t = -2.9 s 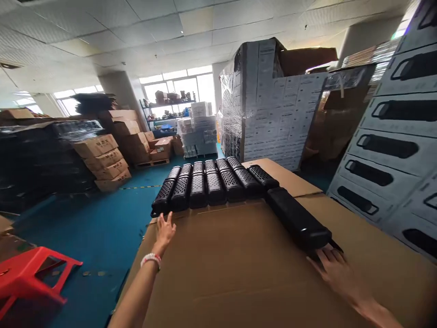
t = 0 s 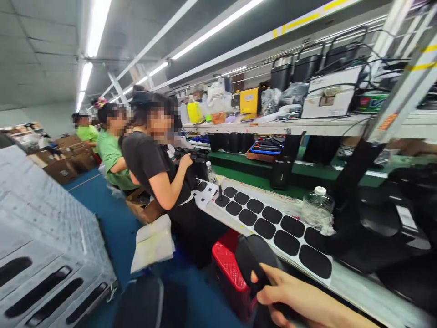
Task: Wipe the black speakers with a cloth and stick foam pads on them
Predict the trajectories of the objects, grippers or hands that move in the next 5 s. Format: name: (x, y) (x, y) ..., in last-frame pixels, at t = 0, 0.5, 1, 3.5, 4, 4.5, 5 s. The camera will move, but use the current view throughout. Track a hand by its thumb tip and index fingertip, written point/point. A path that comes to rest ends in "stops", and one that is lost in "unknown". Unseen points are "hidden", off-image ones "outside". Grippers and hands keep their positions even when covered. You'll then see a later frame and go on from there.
black speaker with handle: hidden hidden (199, 190) hidden (204, 170) (209, 161) (210, 170)
black speaker with handle: (257, 261) (254, 184) (225, 161) hidden (230, 166) stops
black speaker with handle: (277, 315) (257, 204) (230, 178) hidden (228, 180) stops
right hand: (260, 298)/(252, 282) (257, 189)/(256, 193) (223, 163)/(223, 163) unknown

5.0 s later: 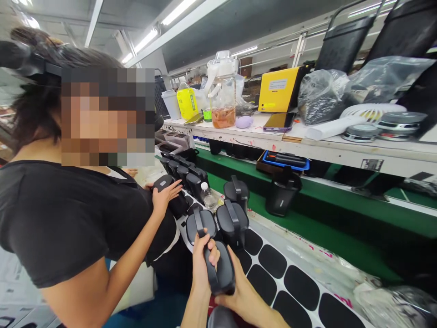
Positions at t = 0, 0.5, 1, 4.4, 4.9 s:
black speaker with handle: (201, 229) (198, 233) (198, 234) hidden (233, 223)
black speaker with handle: (220, 268) (235, 281) (248, 288) hidden (208, 238)
left hand: (167, 183)/(180, 184) (158, 183)/(176, 181) (158, 189)/(176, 182) unknown
right hand: (219, 301)/(225, 244) (242, 318)/(244, 256) outside/(254, 263) unknown

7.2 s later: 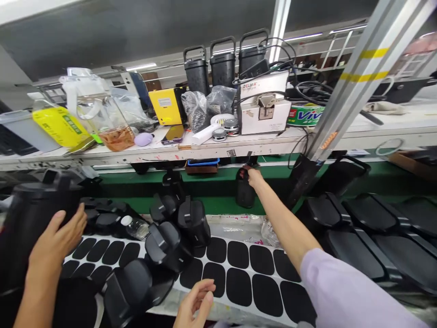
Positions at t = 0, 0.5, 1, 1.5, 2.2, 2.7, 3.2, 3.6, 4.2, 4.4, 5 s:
black speaker with handle: hidden (294, 245) (210, 255) (213, 253) (223, 260) (223, 258) (218, 257) (248, 267) (248, 277) (251, 277) (253, 271)
black foam pad: (267, 295) (267, 295) (267, 295) (267, 295) (264, 296) (264, 295) (274, 313) (304, 267) (257, 256) (254, 256) (252, 254)
left hand: (211, 288)/(212, 282) (210, 243)/(241, 239) (224, 256)/(203, 240) (221, 263)/(197, 239) (230, 270)/(207, 252) (230, 271)/(206, 252) (227, 267)/(204, 249) (260, 287)/(237, 255) (256, 297)/(234, 250) (256, 298)/(228, 239) (255, 293)/(227, 235)

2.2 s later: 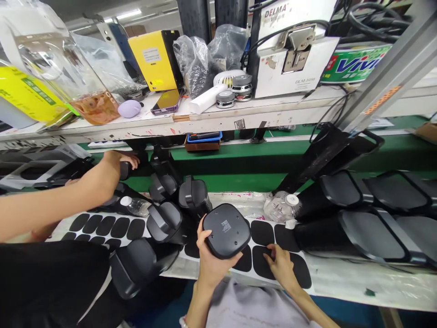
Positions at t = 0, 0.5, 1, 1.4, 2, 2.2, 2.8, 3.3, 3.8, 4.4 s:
black speaker with handle: (226, 232) (226, 231) (222, 230) (254, 239) (251, 247) (253, 247) (254, 242) stops
black foam pad: (264, 262) (264, 263) (275, 280) (325, 253) (269, 241) (265, 240) (262, 239) stops
left hand: (235, 247)/(211, 232) (235, 248)/(210, 232) (232, 245)/(208, 230) (266, 264)/(244, 236) (263, 275)/(240, 231) (262, 275)/(234, 219) (261, 271)/(233, 216) (263, 273)/(233, 216) (264, 273)/(234, 216) (214, 275)/(217, 248)
right hand: (267, 252)/(267, 248) (267, 253)/(261, 250) (287, 284)/(290, 294) (348, 249)/(353, 255) (284, 232)/(292, 234) (279, 230)/(287, 232) (275, 229)/(283, 229) (273, 234)/(282, 229) (272, 232)/(282, 229) (271, 230)/(279, 230)

